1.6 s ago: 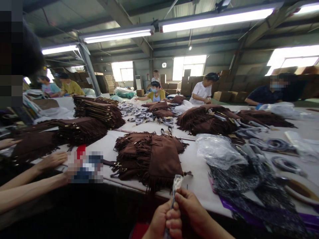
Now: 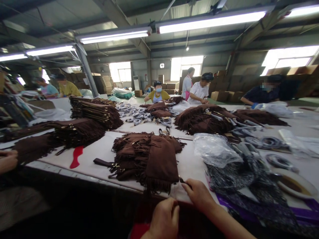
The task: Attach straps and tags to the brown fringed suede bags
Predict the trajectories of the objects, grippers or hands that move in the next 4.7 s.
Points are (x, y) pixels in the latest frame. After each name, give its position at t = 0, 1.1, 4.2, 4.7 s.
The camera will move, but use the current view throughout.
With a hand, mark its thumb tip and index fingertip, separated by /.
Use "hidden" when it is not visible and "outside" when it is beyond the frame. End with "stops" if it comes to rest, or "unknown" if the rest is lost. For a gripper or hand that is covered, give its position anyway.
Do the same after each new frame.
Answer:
brown fringed suede bag: (162, 161) (162, 168) hidden hidden
left hand: (177, 204)/(180, 211) (168, 196)/(167, 205) unknown
right hand: (184, 184)/(185, 190) (172, 165)/(172, 160) (211, 150)/(212, 149) (216, 156)/(216, 157)

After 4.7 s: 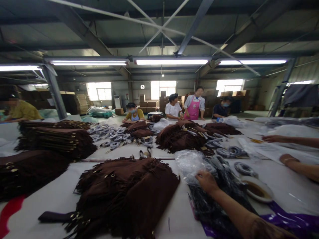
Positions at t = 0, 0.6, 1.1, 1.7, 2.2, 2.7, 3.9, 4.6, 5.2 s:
small clear plastic sleeve: hidden (182, 218) outside outside outside outside outside outside outside
right hand: (197, 176)/(197, 177) (183, 229)/(183, 236) (180, 235)/(176, 226) outside outside outside (151, 237)/outside (159, 233)/(156, 238) outside

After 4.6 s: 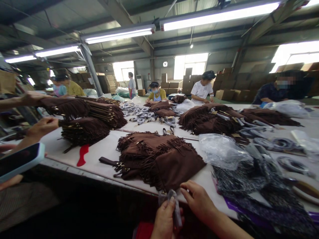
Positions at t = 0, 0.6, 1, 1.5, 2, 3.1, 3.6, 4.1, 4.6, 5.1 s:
small clear plastic sleeve: (162, 198) (163, 200) (163, 199) hidden hidden hidden hidden hidden (170, 198) (170, 199)
small clear plastic sleeve: (175, 208) (179, 211) (176, 206) (176, 206) hidden (175, 187) (176, 190) (178, 195) (181, 199) (178, 200)
left hand: (174, 196)/(175, 202) (177, 198)/(178, 204) (176, 197)/(178, 202) (182, 208)/(183, 209) (179, 202)/(181, 215) (178, 191)/(177, 195) unknown
right hand: (183, 189)/(180, 192) (190, 198)/(185, 199) (181, 201)/(175, 199) (181, 204)/(181, 204) (179, 206)/(180, 206) (306, 166)/(301, 166) (285, 162)/(287, 168) (299, 186)/(303, 192) (185, 203)/(188, 214) (179, 201)/(187, 209)

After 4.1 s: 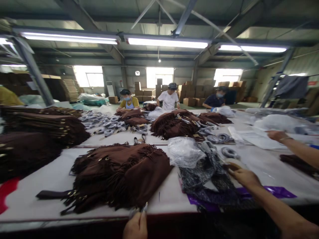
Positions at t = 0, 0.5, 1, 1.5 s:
small clear plastic sleeve: (144, 211) (146, 215) (145, 217) (145, 219)
right hand: (231, 170)/(233, 174) (149, 218)/(152, 230) (146, 217)/(153, 224) (145, 224)/(149, 229)

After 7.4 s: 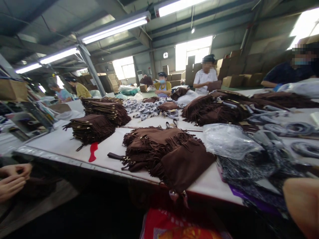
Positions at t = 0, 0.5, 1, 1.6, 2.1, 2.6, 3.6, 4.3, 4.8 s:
brown fringed suede bag: (187, 166) (187, 166) (187, 166) (187, 164) (188, 162) (181, 151) (187, 157) stops
small clear plastic sleeve: (173, 197) (173, 197) hidden hidden hidden hidden (171, 181) (172, 182) (171, 185)
small clear plastic sleeve: (185, 200) (185, 200) (185, 200) (186, 208) (183, 192) (177, 184) (181, 183) (181, 187) (181, 188)

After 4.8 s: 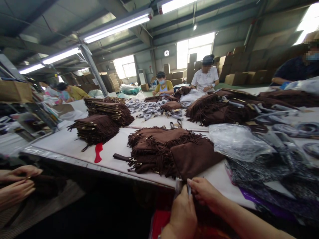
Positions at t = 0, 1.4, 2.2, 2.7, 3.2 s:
brown fringed suede bag: (193, 158) (194, 158) (182, 140) (188, 139) (190, 147)
small clear plastic sleeve: (178, 187) (178, 200) (175, 168) (196, 163) (202, 170)
small clear plastic sleeve: (189, 191) (192, 196) (192, 171) (209, 156) (216, 161)
left hand: (194, 195)/(195, 191) (170, 168)/(172, 175) (173, 130)/(180, 135) (191, 132)/(196, 138) (195, 137)/(203, 150)
right hand: (187, 178)/(192, 187) (196, 162)/(201, 167) unknown

